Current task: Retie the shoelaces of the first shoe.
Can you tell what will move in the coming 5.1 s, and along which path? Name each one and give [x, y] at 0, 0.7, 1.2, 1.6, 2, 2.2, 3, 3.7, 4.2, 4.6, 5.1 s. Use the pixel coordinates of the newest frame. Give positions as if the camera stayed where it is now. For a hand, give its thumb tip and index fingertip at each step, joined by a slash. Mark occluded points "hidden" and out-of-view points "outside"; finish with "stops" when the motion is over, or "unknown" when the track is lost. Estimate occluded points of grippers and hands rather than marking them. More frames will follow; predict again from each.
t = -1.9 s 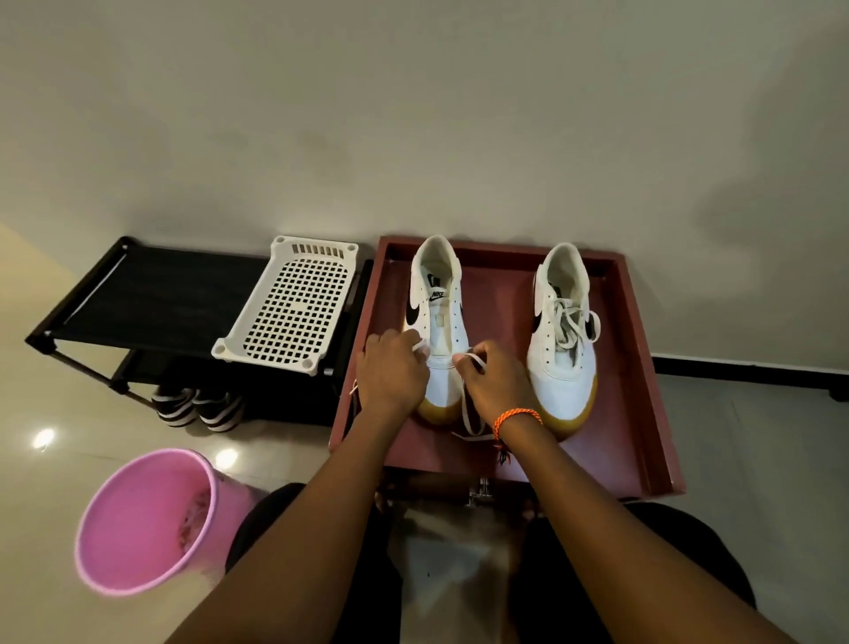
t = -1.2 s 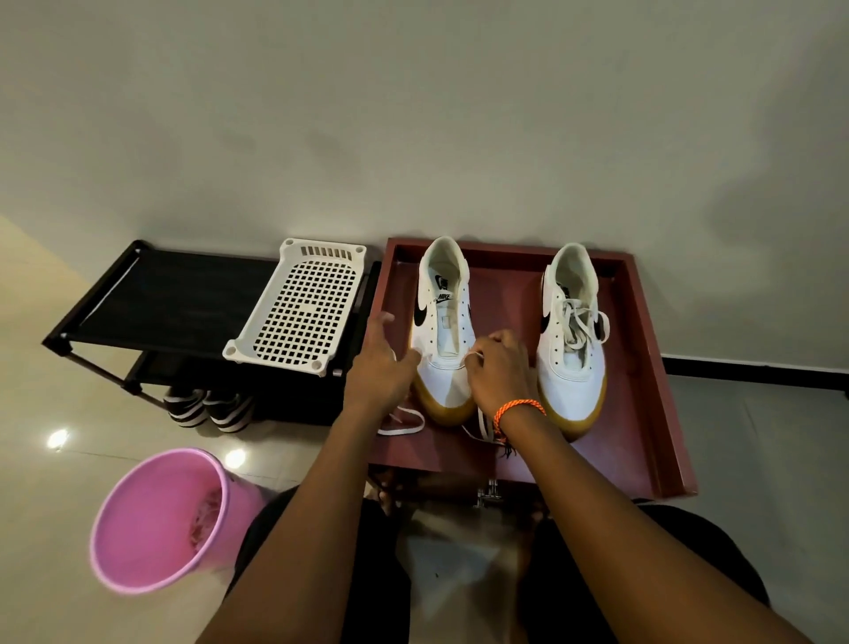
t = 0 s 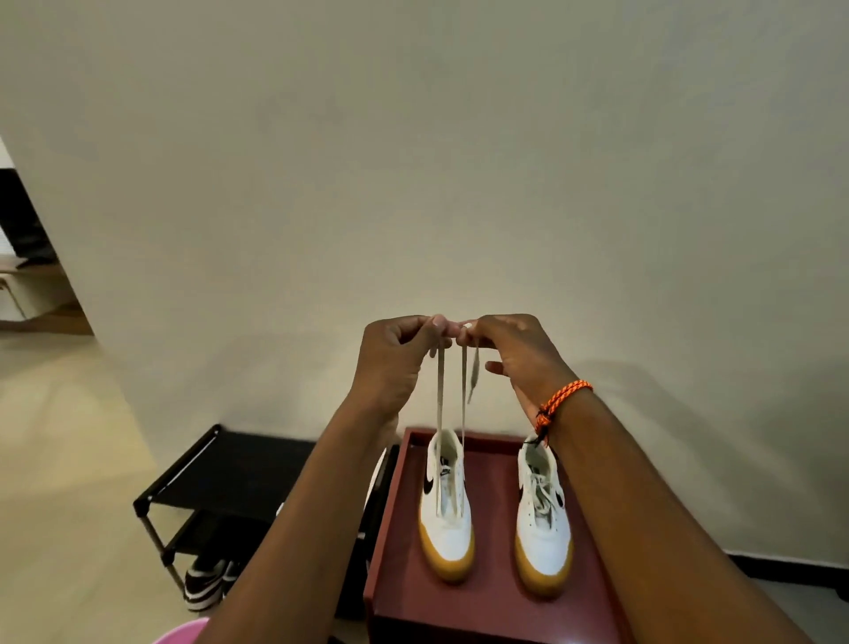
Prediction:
white flat shoelace: [452, 398] [462, 377] [460, 368] [464, 363] [464, 456] [456, 509] [432, 529] [426, 553] stops
left hand: [441, 317]/[458, 333] [452, 266]/[436, 241] [465, 252]/[463, 247] [470, 248]/[467, 245] [442, 332]/[442, 331] [431, 405]/[432, 403] [424, 494]/[419, 479] [437, 488]/[436, 499] [436, 485]/[434, 495] [427, 486]/[429, 493] [431, 496]/[433, 501]
right hand: [475, 326]/[459, 346] [484, 284]/[475, 273] [477, 256]/[479, 249] [483, 248]/[483, 246] [484, 332]/[481, 333] [482, 403]/[480, 403] [452, 507]/[451, 507] [446, 498]/[449, 503] [445, 493]/[445, 491] [449, 493]/[450, 498] [447, 503]/[441, 500]

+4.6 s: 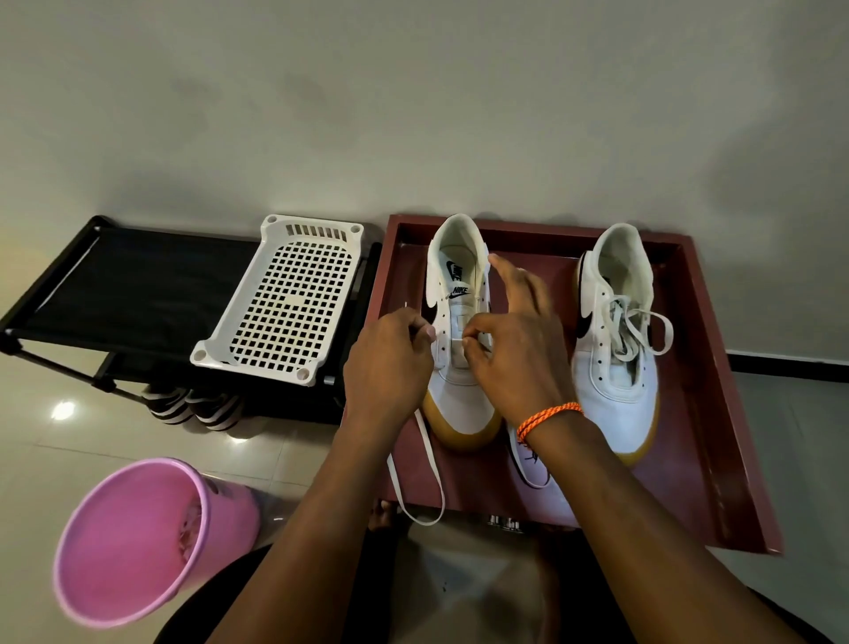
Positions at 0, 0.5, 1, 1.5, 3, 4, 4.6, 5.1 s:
white flat shoelace: [426, 432] [425, 432] [425, 432] [426, 433] [427, 433] [426, 429] [410, 380] [405, 385]
left hand: [427, 326]/[430, 338] [435, 339]/[438, 348] [434, 338]/[435, 345] [438, 345]/[436, 350] [439, 339]/[430, 345] [438, 340]/[429, 356] [390, 277]/[402, 292] [377, 288]/[388, 280]
right hand: [466, 339]/[468, 346] [462, 349]/[452, 345] [455, 351]/[446, 346] [455, 347]/[455, 351] [456, 353]/[457, 350] [459, 355]/[459, 352] [455, 362]/[457, 351] [458, 361]/[460, 345]

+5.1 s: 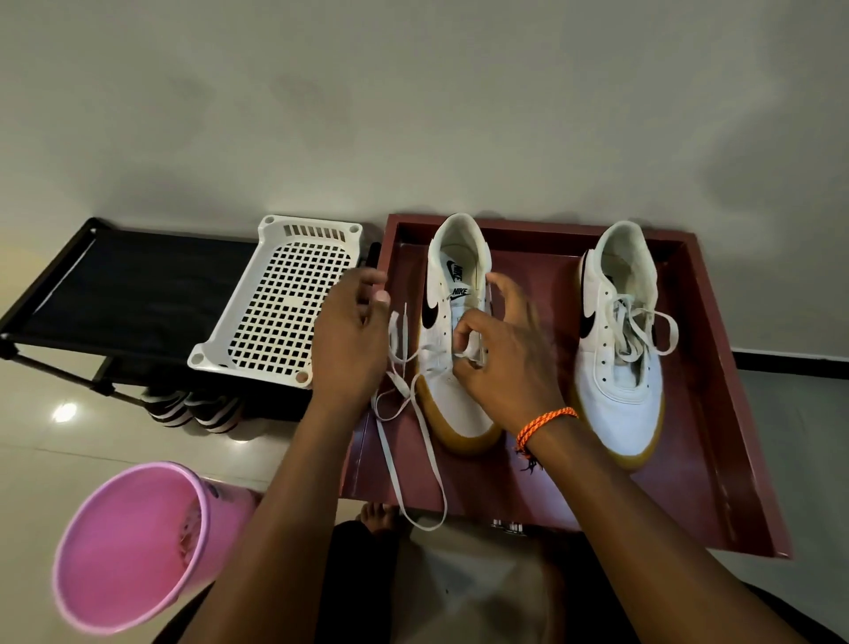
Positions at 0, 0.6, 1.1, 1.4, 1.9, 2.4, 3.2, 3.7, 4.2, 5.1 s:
white flat shoelace: [405, 388] [406, 404] [467, 334] [486, 273] [485, 331] [487, 328] [457, 332] [463, 328] [462, 341] [462, 354]
left hand: [375, 290]/[386, 281] [411, 314]/[423, 319] [439, 310]/[460, 294] [356, 261]/[390, 249] [460, 312]/[479, 291] [461, 306]/[472, 288] [436, 325]/[461, 294] [467, 319]/[467, 313] [461, 323]/[459, 323] [465, 345]/[469, 345]
right hand: [459, 363]/[460, 346] [438, 388]/[424, 378] [505, 287]/[499, 283] [575, 259]/[569, 256] [473, 308]/[463, 304] [477, 309]/[467, 304] [470, 325]/[457, 322] [481, 320]/[478, 315] [495, 332]/[483, 334] [481, 366]/[489, 334]

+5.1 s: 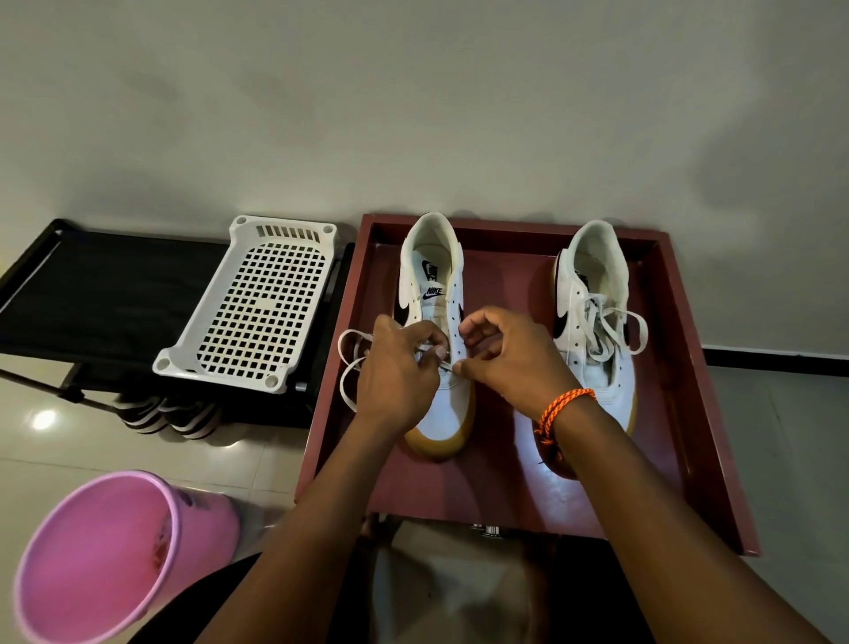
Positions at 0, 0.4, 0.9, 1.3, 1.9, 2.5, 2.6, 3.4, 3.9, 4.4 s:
white flat shoelace: [435, 356] [439, 357] [440, 358] [442, 354] [451, 351] [461, 340] [466, 332] [457, 337] [464, 350] [469, 354]
left hand: [439, 347]/[442, 346] [439, 341]/[441, 343] [444, 346]/[444, 343] [464, 359]/[445, 344] stops
right hand: [454, 368]/[461, 335] [452, 368]/[459, 335] [453, 367]/[458, 341] [462, 350]/[464, 352] [481, 315]/[478, 336] [474, 295]/[481, 314] [503, 274]/[513, 288] [464, 300]/[469, 317] [484, 320]/[488, 322] [456, 330]/[462, 348]

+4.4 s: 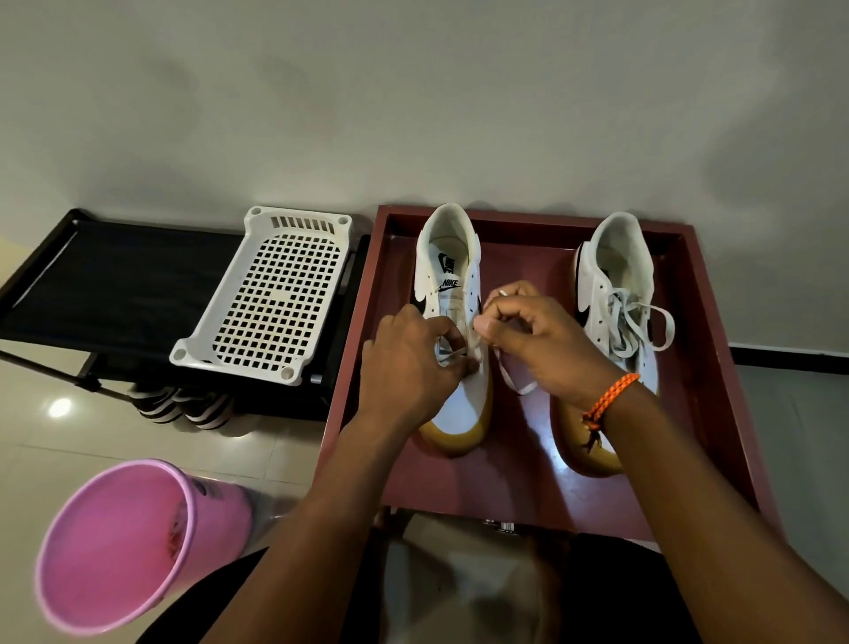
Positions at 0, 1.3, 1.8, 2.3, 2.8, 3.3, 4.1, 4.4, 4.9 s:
white flat shoelace: [488, 348] [465, 307] [470, 311] [469, 310] [457, 329] [458, 337] [462, 346] [467, 344] [474, 334]
left hand: [482, 358]/[459, 344] [416, 270]/[440, 320] [384, 293]/[402, 311] [404, 314]/[425, 292] [451, 307]/[466, 299] [458, 309]/[453, 308] [462, 320]/[462, 331] [463, 319]/[467, 332] [466, 327]/[468, 321]
right hand: [476, 324]/[481, 342] [514, 254]/[510, 253] [539, 249]/[527, 257] [513, 280]/[506, 285] [472, 309]/[460, 302] [493, 311]/[483, 310] [480, 334]/[478, 319] [479, 333]/[477, 320] [486, 325]/[480, 327]

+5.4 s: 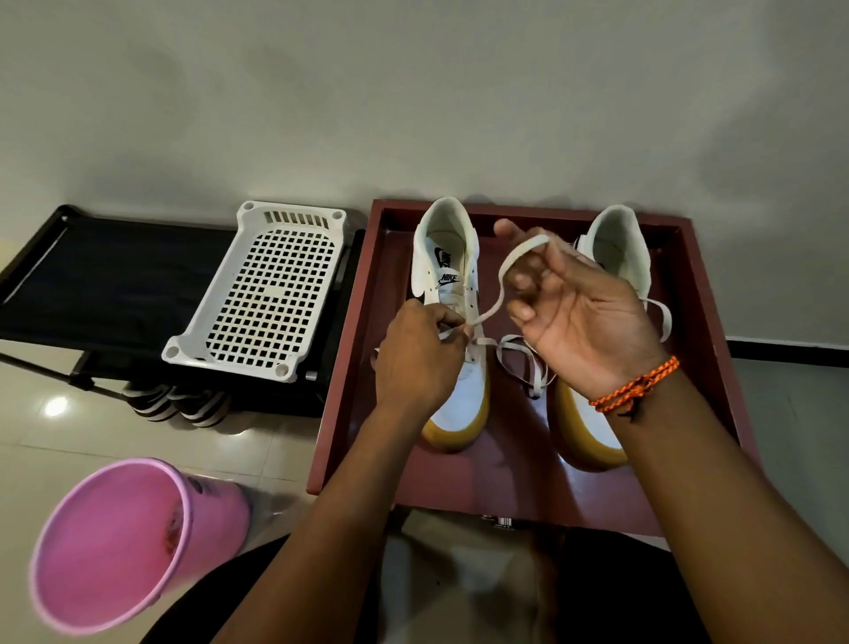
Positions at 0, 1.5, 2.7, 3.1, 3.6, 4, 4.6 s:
white flat shoelace: [494, 308] [481, 329] [501, 335] [494, 333] [466, 339] [444, 331] [442, 327]
left hand: [466, 323]/[463, 329] [470, 332]/[453, 320] [490, 349]/[485, 324] [473, 338]/[485, 326] [412, 284]/[419, 280] [424, 290]/[434, 290] [429, 289]/[434, 288]
right hand: [538, 248]/[530, 243] [485, 299]/[489, 295] [524, 307]/[528, 277] [494, 300]/[478, 304] [490, 361]/[487, 366] [440, 310]/[432, 315] [435, 315]/[423, 320]

